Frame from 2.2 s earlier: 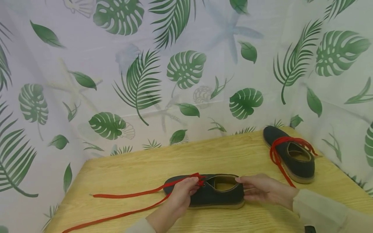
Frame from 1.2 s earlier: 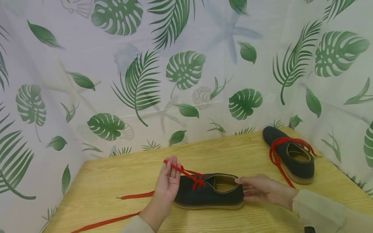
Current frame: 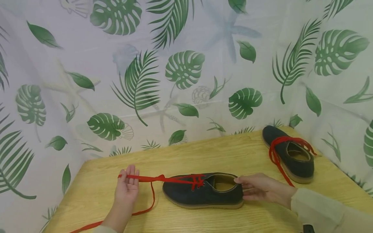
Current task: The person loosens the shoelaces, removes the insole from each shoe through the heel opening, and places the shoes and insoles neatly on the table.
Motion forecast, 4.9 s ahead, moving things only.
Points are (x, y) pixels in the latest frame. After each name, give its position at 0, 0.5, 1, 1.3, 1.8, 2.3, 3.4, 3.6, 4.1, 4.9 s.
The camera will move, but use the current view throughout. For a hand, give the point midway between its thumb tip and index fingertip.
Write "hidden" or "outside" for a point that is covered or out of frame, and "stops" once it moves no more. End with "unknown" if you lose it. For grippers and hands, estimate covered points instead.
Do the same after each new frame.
red shoelace: (154, 179) (153, 187) (153, 198) (151, 203) stops
left hand: (133, 164) (110, 177) (108, 181) (115, 172) (139, 162) (169, 159) (199, 178) (199, 179) unknown
right hand: (237, 176) (237, 176) (237, 176) (237, 176) (238, 176) (237, 176) (236, 177) (236, 176) (236, 172) (224, 172)

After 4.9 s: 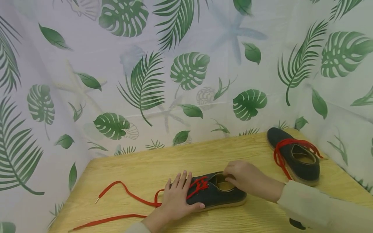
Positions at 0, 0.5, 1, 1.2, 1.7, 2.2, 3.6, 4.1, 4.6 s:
tan insole: (224, 186) hidden hidden hidden (225, 184) (224, 179) (228, 176) (230, 174) (233, 172)
right hand: (228, 173) (228, 179) (227, 180) (227, 181) (220, 173) (220, 167) (237, 161) (238, 178) (243, 172)

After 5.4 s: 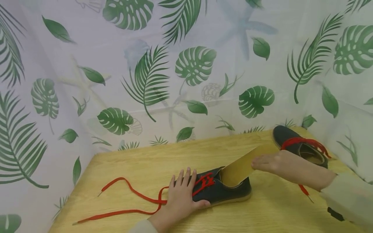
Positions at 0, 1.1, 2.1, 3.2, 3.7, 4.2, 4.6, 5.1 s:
tan insole: (244, 166) (253, 161) (280, 170) (325, 216) (324, 220) (324, 223) stops
right hand: (259, 163) (252, 164) (285, 166) (315, 219) unknown

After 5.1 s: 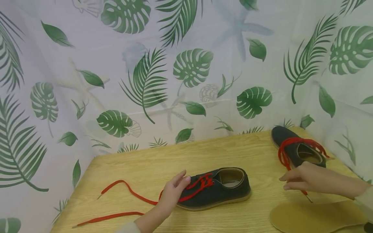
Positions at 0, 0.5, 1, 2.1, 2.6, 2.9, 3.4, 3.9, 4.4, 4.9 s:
navy shoe with red laces: (211, 190) (211, 190) (211, 190) (210, 190) (209, 189) (208, 190) (206, 189) (205, 188) (199, 185) (190, 181)
red shoelace: (157, 203) (157, 203) (157, 203) (157, 203) (157, 203) (157, 203) (157, 203) (157, 203) (162, 203) (160, 189)
left hand: (194, 169) (192, 178) (202, 187) (231, 185) (228, 189) (226, 191) (222, 189) (206, 189) (197, 185) (188, 182)
right hand: (280, 180) (260, 165) (245, 158) (229, 165) (230, 170) (229, 174) (224, 176) (223, 178) (216, 178) (207, 176)

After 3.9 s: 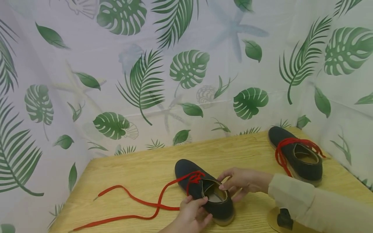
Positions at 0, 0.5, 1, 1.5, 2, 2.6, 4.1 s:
navy shoe with red laces: (203, 189) (197, 186) (188, 182) (179, 183) (170, 183) (160, 182) (144, 184)
red shoelace: (159, 206) (159, 205) (157, 191) (150, 190) (143, 190) (135, 188) (122, 188)
left hand: (204, 191) (195, 186) (185, 183) (178, 183) (168, 183) (158, 182) (142, 184)
right hand: (221, 179) (213, 179) (205, 178) (195, 178) (186, 179) (177, 178) (161, 179)

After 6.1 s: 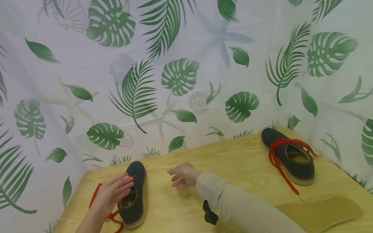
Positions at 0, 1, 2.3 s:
left hand: (138, 170) (166, 169) (210, 163)
right hand: (177, 168) (198, 158) (244, 153)

